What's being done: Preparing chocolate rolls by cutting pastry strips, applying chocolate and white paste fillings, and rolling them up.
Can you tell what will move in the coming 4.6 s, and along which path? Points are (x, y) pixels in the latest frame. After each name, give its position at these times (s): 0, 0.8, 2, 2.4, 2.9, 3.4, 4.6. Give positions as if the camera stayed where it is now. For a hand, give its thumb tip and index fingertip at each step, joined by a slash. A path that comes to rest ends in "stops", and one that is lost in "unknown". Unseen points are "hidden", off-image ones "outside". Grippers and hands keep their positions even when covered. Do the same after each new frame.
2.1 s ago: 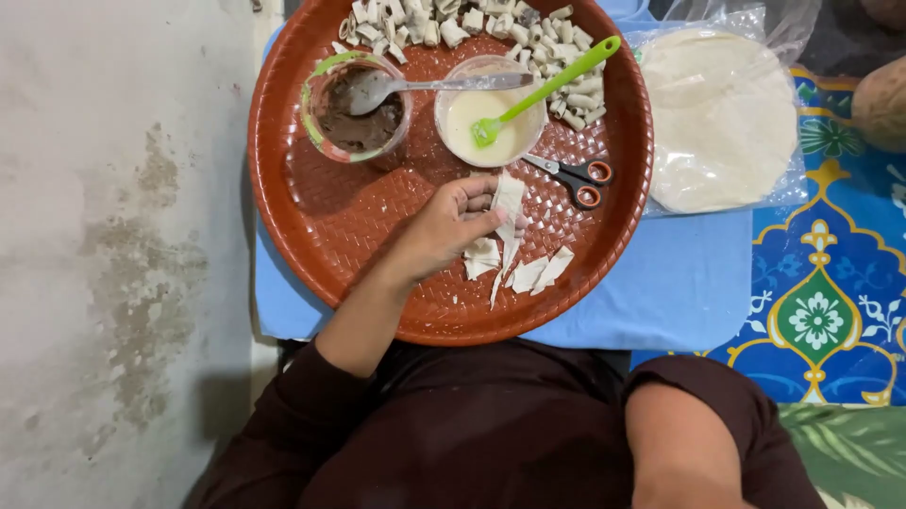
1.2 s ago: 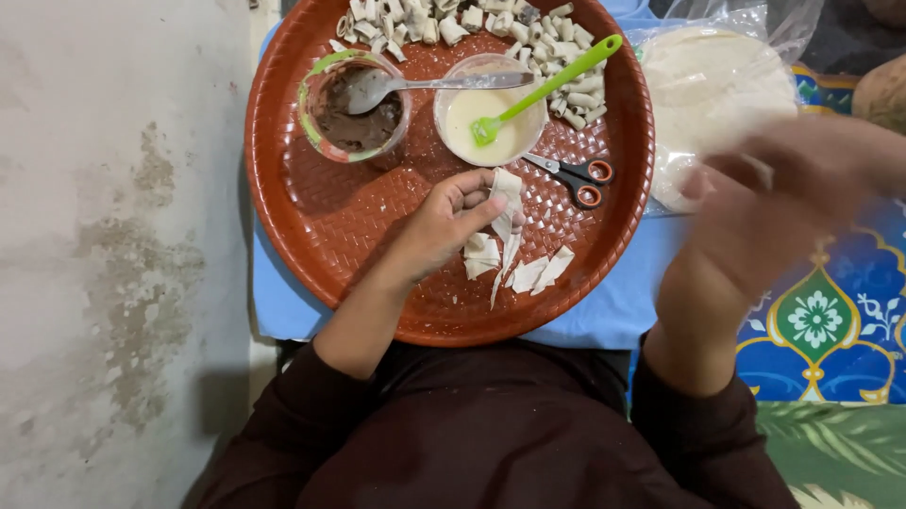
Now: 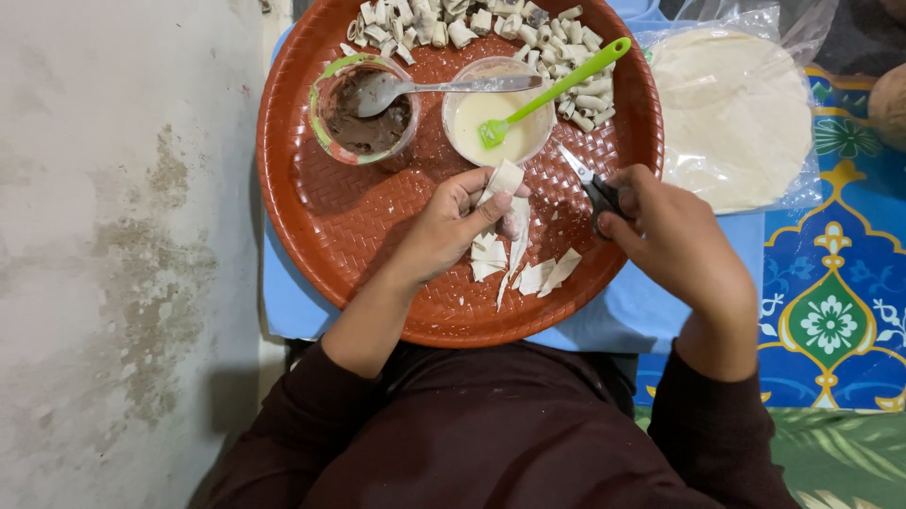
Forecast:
black and orange scissors: (595, 189) (562, 240) (601, 201) (575, 188) (567, 189) (568, 184) (543, 246)
ragged white pastry strip: (510, 202) (506, 202) (512, 216) (512, 237) stops
left hand: (510, 198)/(522, 195) (495, 186)/(520, 173) (504, 189)/(525, 189) (472, 208)/(478, 209) (486, 199)/(497, 197) (487, 208)/(491, 201) (493, 205)/(505, 200)
right hand: (607, 224)/(619, 196) (591, 278)/(554, 268) (580, 236)/(585, 191) (598, 213)/(589, 173) (587, 214)/(581, 171) (574, 213)/(581, 169) (586, 276)/(557, 281)

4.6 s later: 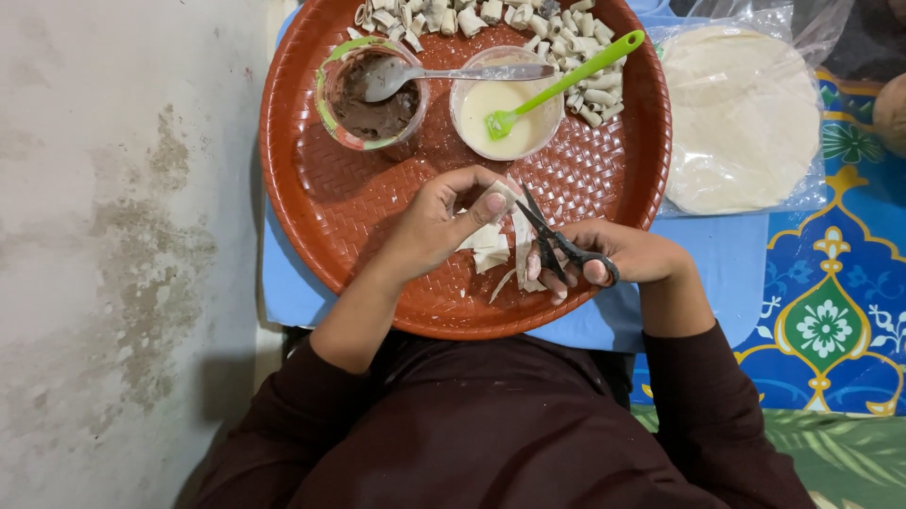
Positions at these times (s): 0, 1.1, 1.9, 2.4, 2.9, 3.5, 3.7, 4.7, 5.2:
black and orange scissors: (552, 240) (548, 241) (552, 229) (548, 223) (565, 189) (588, 167) (574, 171) (539, 201) (503, 234)
white pastry strip: (495, 202) (508, 205) (464, 267) stops
white pastry strip: hidden hidden (465, 198) (467, 197) (503, 222) (512, 220) (510, 225) (497, 213) (490, 196)
left hand: (501, 198)/(514, 193) (506, 207)/(506, 232) (444, 210)/(452, 194) (454, 207)/(450, 195) (503, 230)/(498, 202) (479, 219)/(507, 182) (493, 223)/(523, 199) (492, 202)/(514, 193) (474, 192)/(485, 177)
right hand: (596, 272)/(563, 277) (579, 277)/(553, 278) (566, 263)/(543, 263) (554, 257)/(535, 251) (530, 223)/(537, 193) (535, 210)/(560, 176) (526, 208)/(552, 175) (501, 212)/(518, 182) (505, 244)/(499, 217)

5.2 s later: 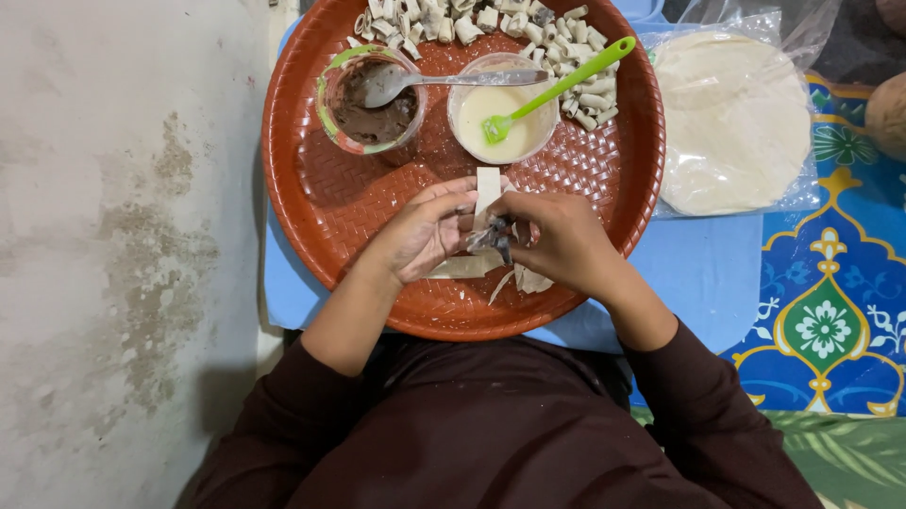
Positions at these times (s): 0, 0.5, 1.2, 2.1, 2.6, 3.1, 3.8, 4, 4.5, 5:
black and orange scissors: (500, 235) (505, 221) (504, 229) (512, 234) (507, 236) (537, 227) (531, 237) (528, 237) (551, 203) (550, 199)
white pastry strip: (487, 198) (484, 197) (482, 199) (479, 205) (476, 206) (468, 200) (487, 211) (486, 213) (446, 219) (400, 227)
left hand: (471, 194)/(482, 180) (464, 190)/(480, 176) (462, 183)/(482, 171) (456, 181)/(483, 170) (467, 187)/(489, 180) (467, 175)/(490, 184) (484, 194)/(497, 214) (487, 198)/(498, 218) (435, 225)/(433, 208) (483, 252)/(494, 225)
right hand: (502, 245)/(496, 218) (493, 238)/(498, 211) (508, 242)/(504, 215) (504, 247)/(505, 224) (499, 246)/(500, 223) (546, 250)/(536, 262) (565, 255)/(534, 279) (554, 263)/(534, 276) (563, 224)/(532, 226) (563, 218)/(532, 219)

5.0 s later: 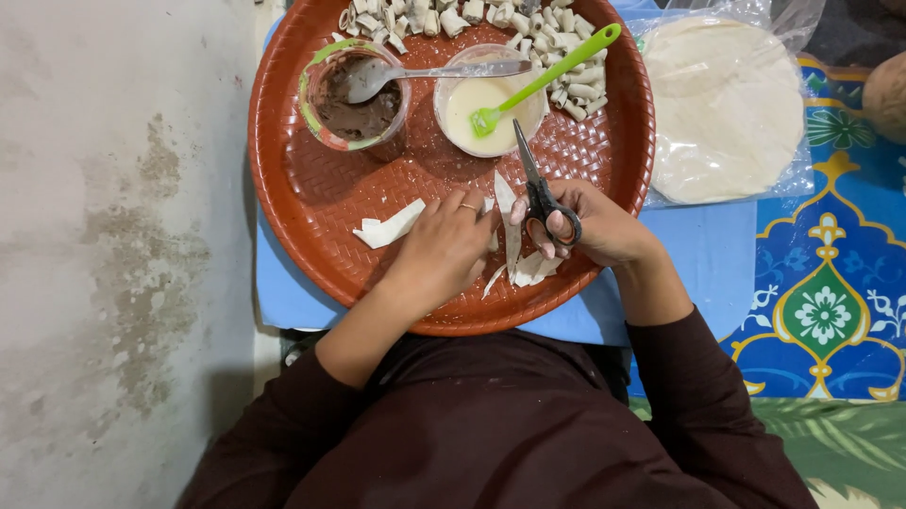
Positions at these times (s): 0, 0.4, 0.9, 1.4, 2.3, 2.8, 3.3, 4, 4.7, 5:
black and orange scissors: (539, 197) (540, 197) (539, 197) (539, 197) (527, 215) (519, 234) (517, 233) (521, 226) (539, 198) (538, 197)
white pastry strip: (486, 206) (496, 218) (471, 191) (476, 202) (454, 192) (458, 192) (469, 198) (477, 196) (479, 273) (479, 273)
left hand: (475, 252)/(485, 224) (487, 223)/(495, 214) (458, 192)/(436, 160) (476, 200)/(481, 179) (449, 174)/(468, 177) (450, 173)/(470, 182) (464, 179)/(484, 190) (472, 190)/(489, 195) (472, 235)/(474, 222) (468, 228)/(465, 204)
right hand: (552, 216)/(522, 217) (552, 214)/(523, 217) (549, 217)/(523, 217) (547, 219)/(522, 217) (539, 236)/(517, 238) (540, 254)/(520, 268) (536, 252)/(526, 266) (541, 246)/(530, 264) (552, 215)/(525, 222) (549, 212)/(523, 219)

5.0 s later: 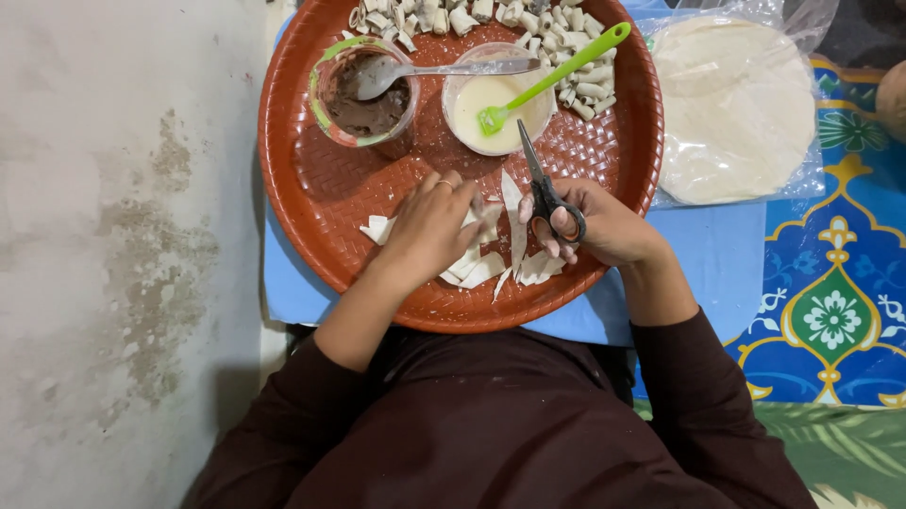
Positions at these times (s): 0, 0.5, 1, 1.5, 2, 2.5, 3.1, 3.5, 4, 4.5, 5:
black and orange scissors: (544, 195) (543, 195) (547, 183) (550, 190) (554, 182) (529, 225) (530, 224) (532, 223) (543, 215) (541, 205) (540, 203)
white pastry strip: (478, 215) (483, 204) (502, 206) (517, 228) (506, 206) (473, 177) (475, 177) (491, 194) (470, 190) (468, 281) (468, 281)
left hand: (473, 226)/(470, 202) (467, 199)/(462, 190) (477, 206)/(476, 195) (509, 226)/(522, 222) (501, 196)/(510, 205) (465, 161)/(480, 170) (471, 164)/(488, 170) (487, 183)/(500, 189) (469, 185)/(481, 192) (470, 247)/(477, 214) (472, 245)/(475, 226)
right hand: (554, 210)/(528, 217) (548, 214)/(531, 218) (529, 212)/(532, 213) (525, 224)/(531, 216) (536, 216)/(537, 210) (561, 254)/(525, 264) (564, 250)/(517, 253) (565, 247)/(519, 250) (546, 249)/(532, 249) (544, 234)/(530, 237) (542, 231)/(530, 235)

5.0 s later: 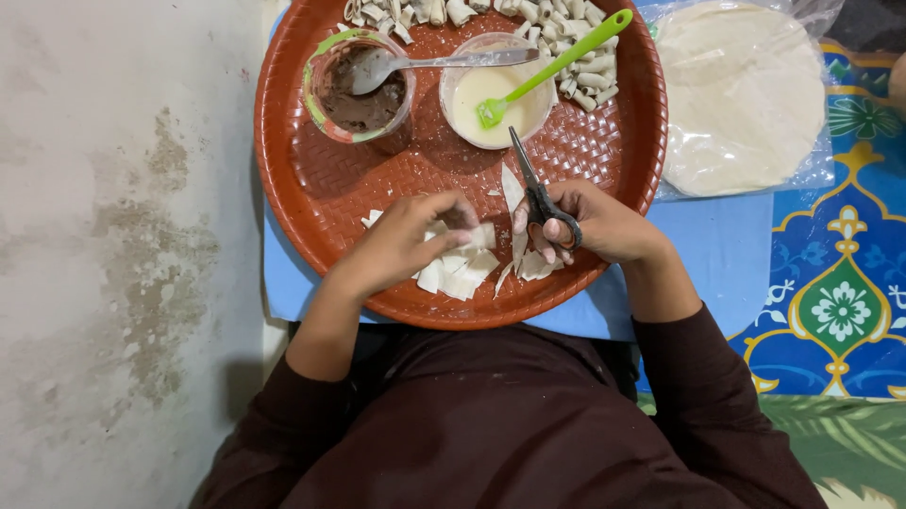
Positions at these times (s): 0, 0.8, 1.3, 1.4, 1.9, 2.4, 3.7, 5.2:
black and orange scissors: (538, 199) (538, 199) (537, 200) (537, 201) (535, 201) (547, 199) (580, 160) (533, 219)
short white pastry strip: (478, 236) (470, 207) (486, 221) (486, 221) (486, 221) hidden hidden hidden
white pastry strip: hidden (442, 245) (441, 240) (440, 240) (445, 227) (492, 200) (518, 215) (488, 177)
left hand: (470, 242)/(473, 223) (469, 217)/(467, 204) (429, 260)/(436, 226) (427, 261)/(436, 227) (439, 253)/(453, 214) (507, 201)/(488, 178) (497, 222)/(517, 169) (476, 176)/(497, 171)
right hand: (541, 228)/(528, 231) (540, 228)/(527, 230) (540, 229)/(526, 229) (540, 230)/(526, 230) (535, 229)/(523, 230) (524, 247)/(521, 212) (537, 202)/(552, 179) (571, 245)/(513, 251)

